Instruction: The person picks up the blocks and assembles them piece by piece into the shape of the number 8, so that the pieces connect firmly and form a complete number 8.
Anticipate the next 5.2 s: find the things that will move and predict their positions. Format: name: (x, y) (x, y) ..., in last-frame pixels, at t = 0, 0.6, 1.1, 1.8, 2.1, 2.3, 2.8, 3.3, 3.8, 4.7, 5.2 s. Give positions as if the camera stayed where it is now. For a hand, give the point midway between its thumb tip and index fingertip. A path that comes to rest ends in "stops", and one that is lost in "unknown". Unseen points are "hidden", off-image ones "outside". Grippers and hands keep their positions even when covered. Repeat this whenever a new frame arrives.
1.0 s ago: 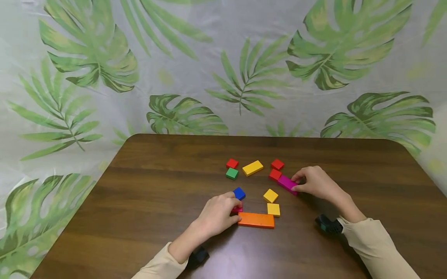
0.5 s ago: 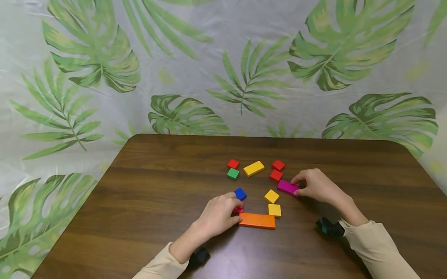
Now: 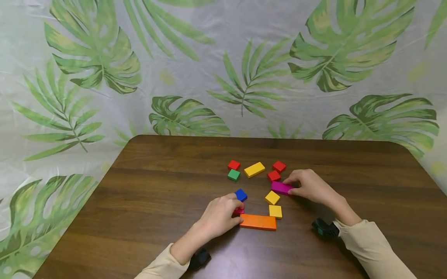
purple rectangular block: (282, 188) (269, 184) (261, 184) (256, 189) stops
right hand: (288, 188) (274, 184) (266, 184) (261, 189) (261, 189) (261, 189) (260, 189) (260, 190) (260, 189) (274, 204) (275, 216)

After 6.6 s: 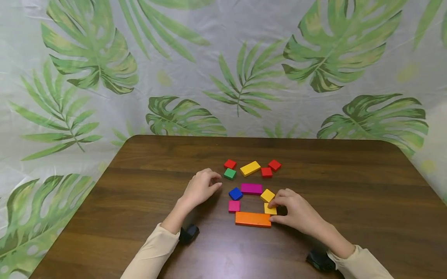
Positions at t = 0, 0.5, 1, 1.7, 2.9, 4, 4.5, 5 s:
green square block: (230, 174) (230, 174) (230, 175) (223, 183) (214, 207) (222, 226) (228, 230) (232, 230)
left hand: (225, 182) (232, 173) (234, 174) (227, 182) (217, 206) (224, 224) (229, 230) (234, 230)

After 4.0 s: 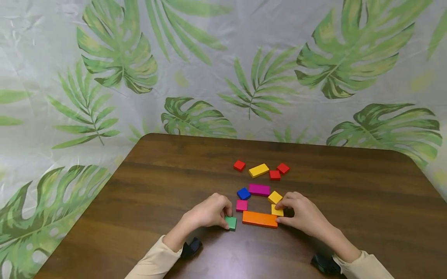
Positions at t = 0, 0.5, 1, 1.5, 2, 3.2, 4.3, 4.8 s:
green square block: (230, 223) (235, 228) (239, 228) stops
left hand: (231, 222) (237, 227) (240, 228) (241, 227) (241, 227) (242, 226) (235, 179) (239, 166)

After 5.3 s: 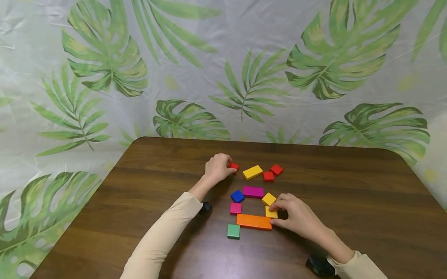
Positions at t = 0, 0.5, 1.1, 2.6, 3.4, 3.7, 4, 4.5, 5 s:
red square block: (233, 167) (233, 167) (231, 171) (214, 203) (210, 221) (212, 233) (214, 239) (222, 246) (228, 247)
left hand: (237, 166) (238, 166) (235, 170) (218, 201) (213, 221) (213, 233) (214, 240) (222, 248) (228, 250)

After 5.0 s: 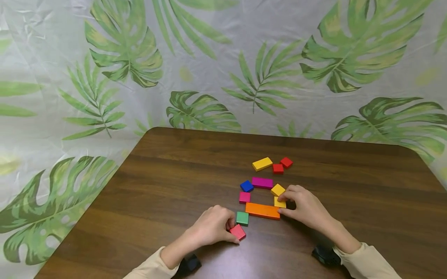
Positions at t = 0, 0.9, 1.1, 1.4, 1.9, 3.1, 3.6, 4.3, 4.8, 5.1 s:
left hand: (237, 236) (240, 235) (239, 235) (238, 234) (241, 215) (251, 214) stops
right hand: (281, 206) (281, 206) (281, 206) (281, 206) (281, 207) (283, 208) (284, 207) (287, 172) (283, 167) (282, 169)

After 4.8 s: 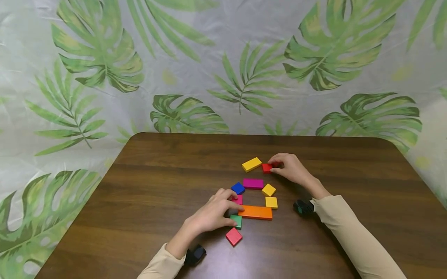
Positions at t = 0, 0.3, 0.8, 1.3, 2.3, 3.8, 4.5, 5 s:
red square block: (267, 168) (268, 168) (274, 171) (283, 179) (292, 199) (278, 226) (275, 225) (274, 225)
right hand: (272, 167) (272, 168) (278, 171) (287, 179) (295, 200) (280, 229) (278, 227) (277, 227)

